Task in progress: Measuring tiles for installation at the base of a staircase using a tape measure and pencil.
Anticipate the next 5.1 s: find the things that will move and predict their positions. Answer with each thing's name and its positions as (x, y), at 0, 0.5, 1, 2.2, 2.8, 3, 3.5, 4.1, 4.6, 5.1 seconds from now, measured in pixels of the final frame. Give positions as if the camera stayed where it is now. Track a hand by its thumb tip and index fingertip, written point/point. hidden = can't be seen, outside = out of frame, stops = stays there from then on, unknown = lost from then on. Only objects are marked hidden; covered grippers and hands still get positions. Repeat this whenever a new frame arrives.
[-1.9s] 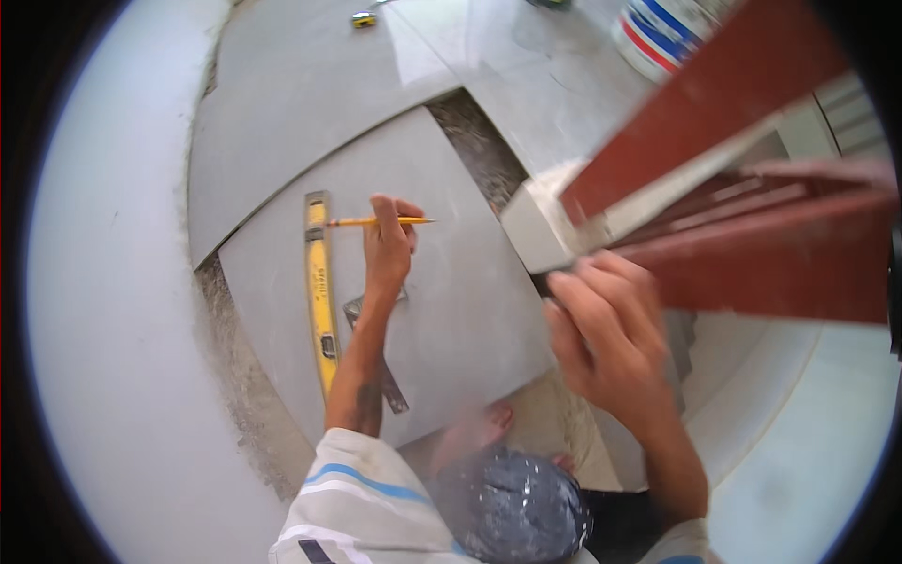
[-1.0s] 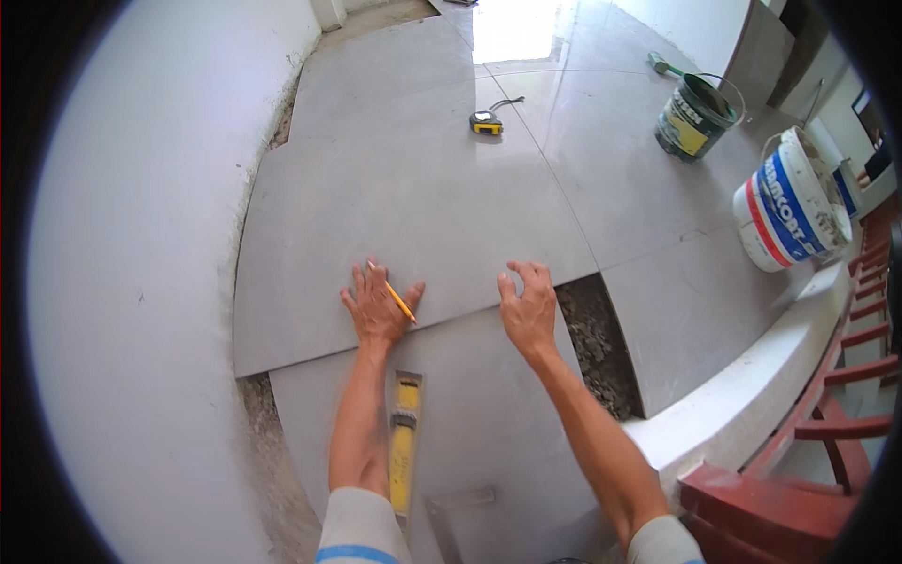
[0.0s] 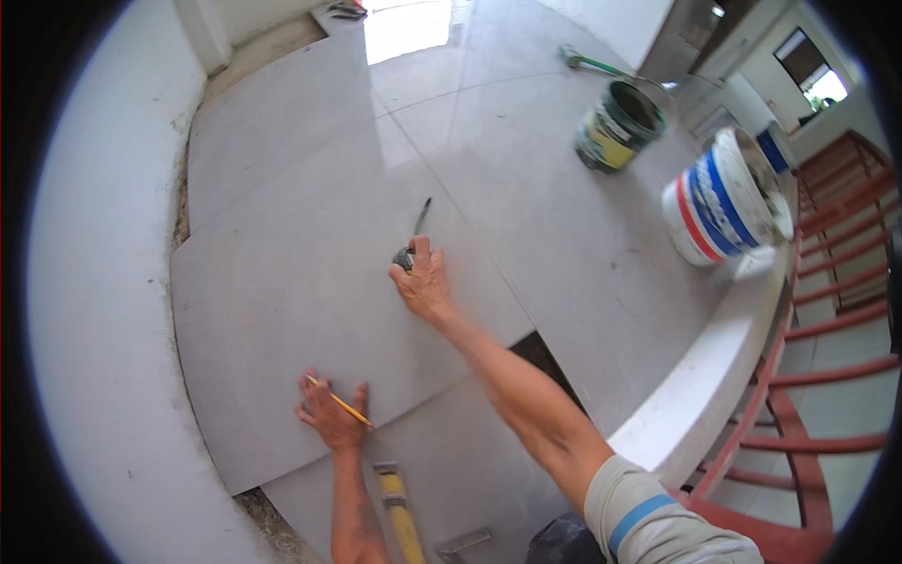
yellow pencil: (342, 403) (283, 421) outside (554, 562) outside outside outside outside outside (554, 563)
yellow and black tape measure: (406, 259) (522, 547) outside outside outside outside outside outside outside outside
left hand: (362, 385)/(326, 378) (295, 409)/(291, 388) outside/(536, 551) outside/(557, 552) outside/(539, 563) outside/(540, 560) outside outside/(541, 555) outside/(541, 558) outside/(558, 552)
right hand: (396, 267)/(411, 241) (476, 543)/(469, 506) outside/(538, 556) (559, 563)/(548, 554) outside/(531, 563) outside/(533, 561) outside outside/(538, 558) (547, 561)/(541, 560) (576, 558)/(568, 561)

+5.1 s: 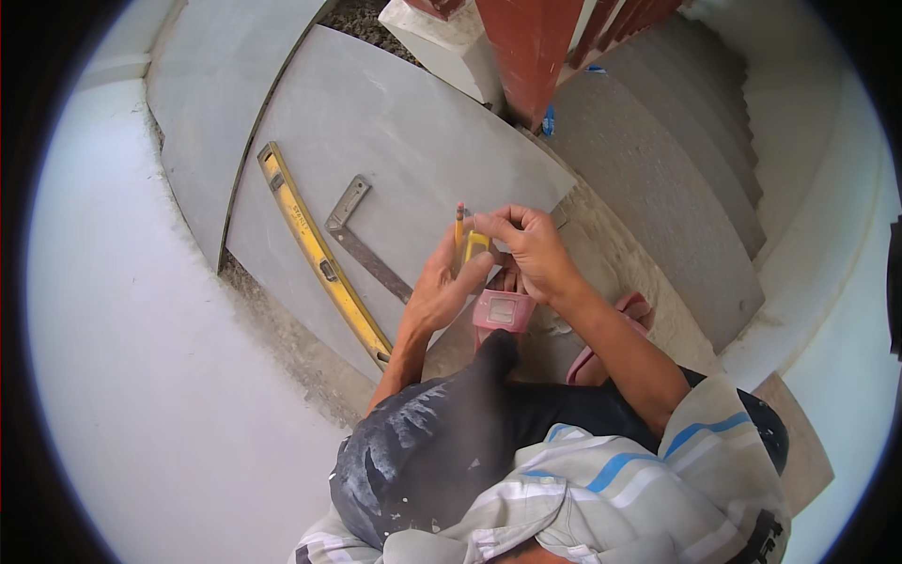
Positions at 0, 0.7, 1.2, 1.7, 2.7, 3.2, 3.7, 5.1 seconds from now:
yellow pencil: (458, 230) (460, 237) (441, 251) (423, 247) stops
yellow and black tape measure: (476, 248) (465, 252) (496, 202) (489, 188) (475, 189) (480, 185) (478, 184) (467, 190)
left hand: (488, 252)/(479, 218) (489, 254)/(468, 212) (440, 257)/(431, 262) (425, 250)/(417, 258) stops
right hand: (482, 213)/(479, 224) (472, 225)/(470, 227) (574, 126)/(569, 127) (550, 152)/(549, 149) (571, 99)/(564, 103) (543, 116)/(541, 112) (544, 117)/(540, 111) (794, 163)/(770, 166)

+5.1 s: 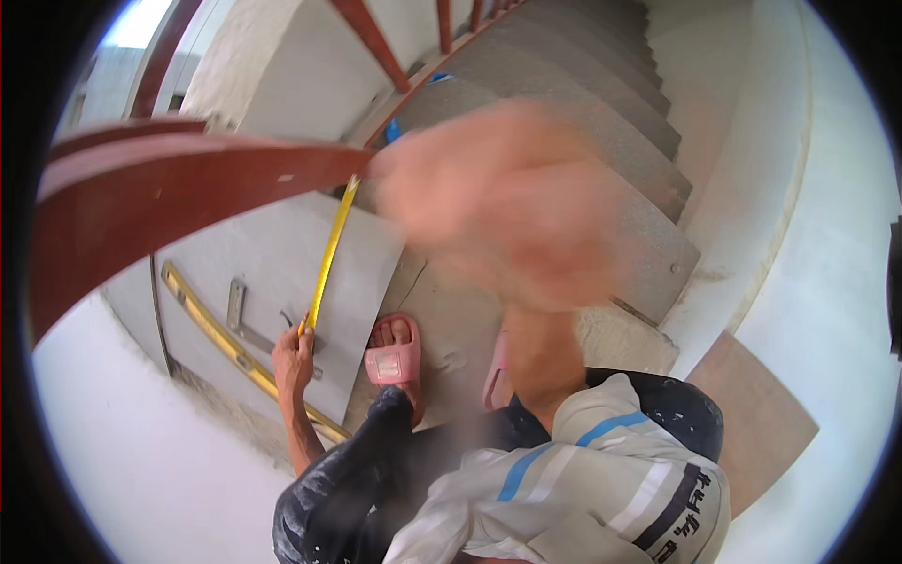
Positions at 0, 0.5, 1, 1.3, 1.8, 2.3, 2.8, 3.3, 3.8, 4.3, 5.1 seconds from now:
yellow and black tape measure: (330, 254) (320, 249) (324, 250) (315, 272) (322, 252) stops
right hand: (477, 232)/(420, 264) outside outside (274, 254)/(263, 250) (368, 166)/(371, 160) (366, 168)/(367, 163) (374, 168)/(367, 166) (373, 169)/(366, 164) (385, 167)/(368, 164) (380, 168)/(372, 164) (381, 175)/(368, 163)

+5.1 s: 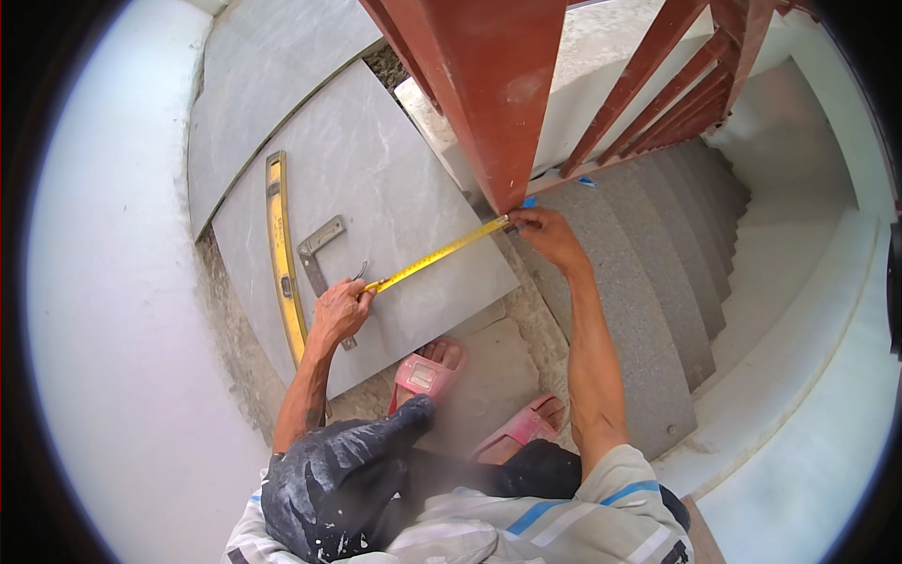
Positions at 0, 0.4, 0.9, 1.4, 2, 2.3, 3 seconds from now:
right hand: (519, 229)/(512, 214) (512, 226)/(512, 216) (512, 222)/(509, 213) (509, 248)/(502, 239) (513, 245)/(508, 230) (540, 271)/(539, 267) (517, 271)/(521, 261)

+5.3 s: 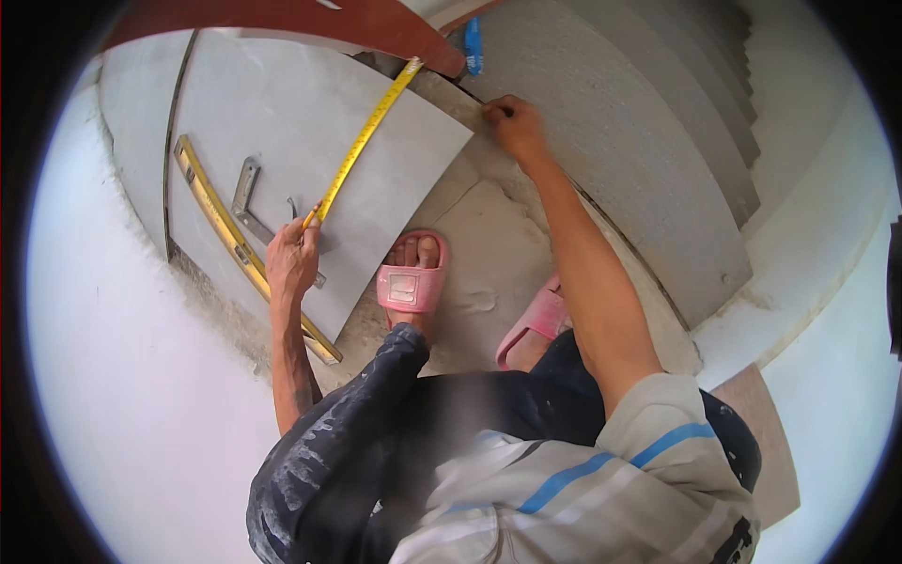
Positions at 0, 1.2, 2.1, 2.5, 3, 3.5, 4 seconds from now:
yellow pencil: (309, 219) (315, 220) (316, 222) (317, 222) (320, 217) (307, 223) (283, 233)
yellow and black tape measure: (359, 141) (364, 148) (364, 150) (366, 148) (370, 144) (360, 146) (326, 157)
right hand: (484, 105)/(485, 106) (411, 81)/(418, 88) (418, 74)/(424, 86) (422, 73)/(427, 83) (423, 75)/(427, 83) (441, 67)/(436, 72) (565, 144)/(564, 141)

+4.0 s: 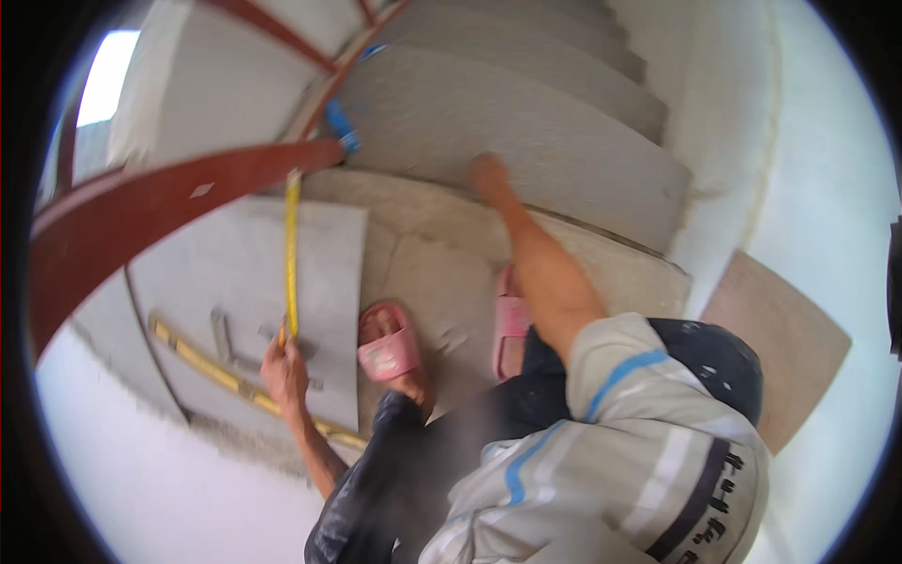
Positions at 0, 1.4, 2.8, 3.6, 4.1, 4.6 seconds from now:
yellow pencil: (282, 334) (306, 304) (345, 332) (269, 337) (217, 427) (299, 393)
yellow and black tape measure: (292, 257) (318, 235) (353, 263) (314, 343) (343, 340) (649, 337)
left hand: (302, 318)/(300, 318) (307, 310)/(309, 316) (346, 332)/(335, 327) (288, 320)/(291, 318) (199, 409)/(205, 399) (420, 324)/(435, 321)
right hand: (495, 156)/(494, 153) (331, 145)/(336, 140) (364, 174)/(366, 157) (286, 340)/(288, 314) (344, 339)/(359, 337) (635, 340)/(625, 330)

